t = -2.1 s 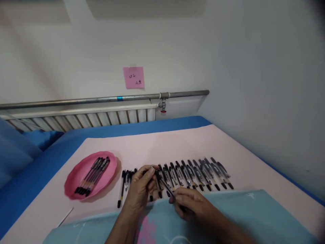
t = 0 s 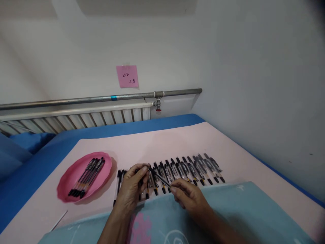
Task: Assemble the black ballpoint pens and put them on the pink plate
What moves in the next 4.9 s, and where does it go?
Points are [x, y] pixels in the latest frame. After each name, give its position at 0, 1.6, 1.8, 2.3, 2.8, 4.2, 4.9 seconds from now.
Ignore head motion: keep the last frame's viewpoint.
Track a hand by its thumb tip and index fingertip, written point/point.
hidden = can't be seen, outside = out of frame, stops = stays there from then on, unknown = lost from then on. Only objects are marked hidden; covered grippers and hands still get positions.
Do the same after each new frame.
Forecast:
clear pen barrel with black ends: [165, 182] [221, 172] [221, 169] stops
thin black ink refill: hidden [172, 188] [183, 196] [224, 161] hidden hidden hidden
clear and black pen cap: hidden [152, 187] [164, 196] [166, 197] [166, 197] [171, 203] [204, 175]
left hand: [148, 167]/[149, 166] [162, 175]/[157, 172] [172, 182]/[168, 178] [175, 184]/[173, 180] [171, 184]/[173, 178] [177, 187]/[179, 181] [178, 184]/[178, 176]
right hand: [172, 187]/[172, 192] [225, 177]/[216, 174] [199, 212]/[190, 209] [232, 168]/[225, 166] [229, 170]/[222, 171] [239, 168]/[231, 168] [206, 178]/[201, 174]

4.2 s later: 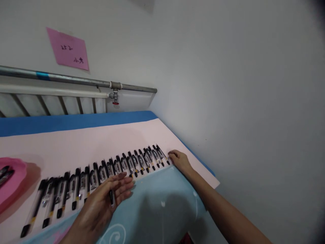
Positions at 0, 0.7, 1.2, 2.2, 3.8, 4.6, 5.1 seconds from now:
clear and black pen cap: [111, 197] [146, 163] [165, 150] hidden hidden hidden hidden
clear pen barrel with black ends: hidden hidden hidden hidden outside [29, 170] [30, 179]
clear and black pen cap: hidden hidden hidden hidden outside [12, 157] outside
left hand: [120, 180]/[124, 173] [119, 177]/[123, 169] [119, 176]/[124, 172] [108, 171]/[112, 170] outside [3, 156]/[21, 150] outside
right hand: [172, 153]/[168, 154] [147, 165]/[144, 163] [167, 149]/[164, 150] [145, 153]/[146, 151] [44, 169]/[38, 175] [36, 176]/[33, 182] [39, 181]/[30, 188]

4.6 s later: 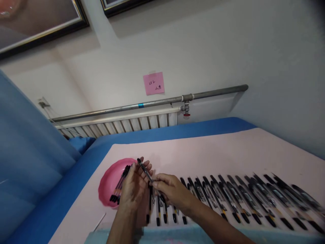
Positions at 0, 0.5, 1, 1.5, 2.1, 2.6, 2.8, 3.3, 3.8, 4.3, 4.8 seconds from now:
clear pen barrel with black ends: [149, 176] [151, 184] [151, 184] [151, 183] [151, 183] [151, 182] [152, 180] [152, 182] [165, 163] [155, 165] [153, 168]
thin black ink refill: hidden hidden hidden hidden hidden hidden hidden hidden [121, 173] [126, 178] [126, 178]
clear and black pen cap: [141, 164] [114, 177] [134, 182] [133, 182] [133, 182] [125, 180] [124, 179] [133, 184] [112, 182] [118, 180] [120, 181]
left hand: [138, 162]/[143, 159] [117, 165]/[116, 165] [139, 167]/[142, 165] [137, 166]/[138, 167] [137, 166]/[138, 168] [128, 164]/[128, 165] [126, 166]/[127, 164] [139, 168]/[140, 168] [112, 167]/[110, 168] [120, 167]/[119, 168] [123, 166]/[123, 168]
right hand: [154, 183]/[153, 188] [156, 188]/[151, 192] [154, 188]/[153, 190] [153, 189]/[153, 188] [152, 189]/[153, 188] [154, 187]/[155, 188] [155, 184]/[156, 187] [153, 187]/[153, 190] [166, 167]/[164, 163] [156, 164]/[154, 163] [155, 165]/[154, 167]

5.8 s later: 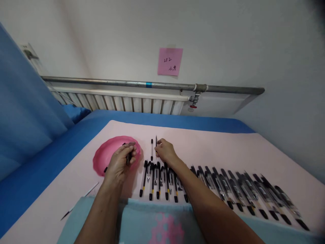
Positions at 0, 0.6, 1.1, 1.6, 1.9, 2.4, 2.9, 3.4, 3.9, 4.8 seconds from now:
clear and black pen cap: [129, 158] [129, 158] [135, 157] [139, 159] [137, 159] [136, 158] [139, 157] [151, 142] [156, 145] [156, 147]
small silver pen tip: hidden hidden [140, 150] [146, 153] [150, 154] [155, 156] stops
left hand: [135, 146]/[134, 144] [135, 147]/[134, 144] [136, 148]/[138, 143] [142, 152]/[143, 146] [140, 151]/[141, 144] [140, 152]/[140, 145] [142, 147]/[139, 140] [134, 141]/[132, 138] [126, 141]/[124, 140] [109, 145]/[109, 142]
right hand: [157, 148]/[156, 144] [156, 150]/[154, 147] [144, 149]/[141, 151] [144, 153]/[142, 153] [160, 148]/[157, 148] [157, 152]/[155, 155] [145, 154]/[143, 152] [152, 145]/[153, 144] [157, 147]/[157, 148] [157, 148]/[156, 148]

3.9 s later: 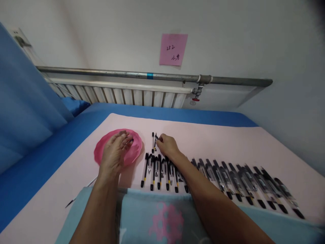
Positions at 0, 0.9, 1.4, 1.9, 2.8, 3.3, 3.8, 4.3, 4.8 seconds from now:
clear pen barrel with black ends: hidden [117, 150] [119, 146] [134, 136] [137, 152] [135, 149] [136, 146] [137, 148] [141, 139]
clear and black pen cap: hidden [124, 140] [124, 139] [133, 120] [127, 139] [113, 144] [113, 143] [113, 142] [109, 147]
left hand: [127, 133]/[125, 133] [110, 137]/[109, 134] [118, 148]/[118, 146] [134, 134]/[134, 133] [125, 132]/[129, 131] [121, 132]/[124, 130] [122, 131]/[123, 130] [122, 131]/[124, 130] [113, 134]/[112, 132]
right hand: [159, 140]/[158, 141] [158, 141]/[157, 141] [159, 140]/[157, 141] [142, 142]/[139, 142] [138, 155]/[136, 159] [137, 149]/[137, 157] [137, 148]/[138, 147] [137, 148]/[137, 153] [143, 144]/[142, 146]

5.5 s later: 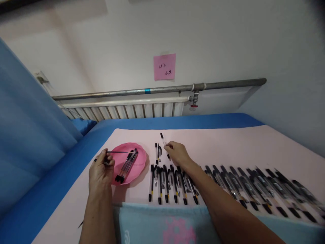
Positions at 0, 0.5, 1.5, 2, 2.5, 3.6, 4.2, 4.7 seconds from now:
clear pen barrel with black ends: [166, 146] [163, 152] stops
thin black ink refill: [119, 152] [125, 153] [146, 156] [166, 148] hidden [164, 151] stops
clear and black pen cap: [103, 162] [112, 161] [133, 161] [134, 162] [138, 166] [140, 162] [163, 145] [165, 152]
left hand: [106, 150]/[106, 150] [117, 150]/[117, 149] [141, 152]/[140, 152] [143, 152]/[143, 151] [141, 151]/[145, 151] [141, 151]/[144, 151] [136, 146]/[139, 144] [136, 147]/[140, 146]
right hand: [166, 146]/[164, 149] [164, 151]/[163, 149] [153, 159]/[152, 162] [165, 149]/[164, 149] [155, 149]/[151, 149] [166, 154]/[167, 159] [165, 148]/[164, 148] [169, 153]/[168, 152]

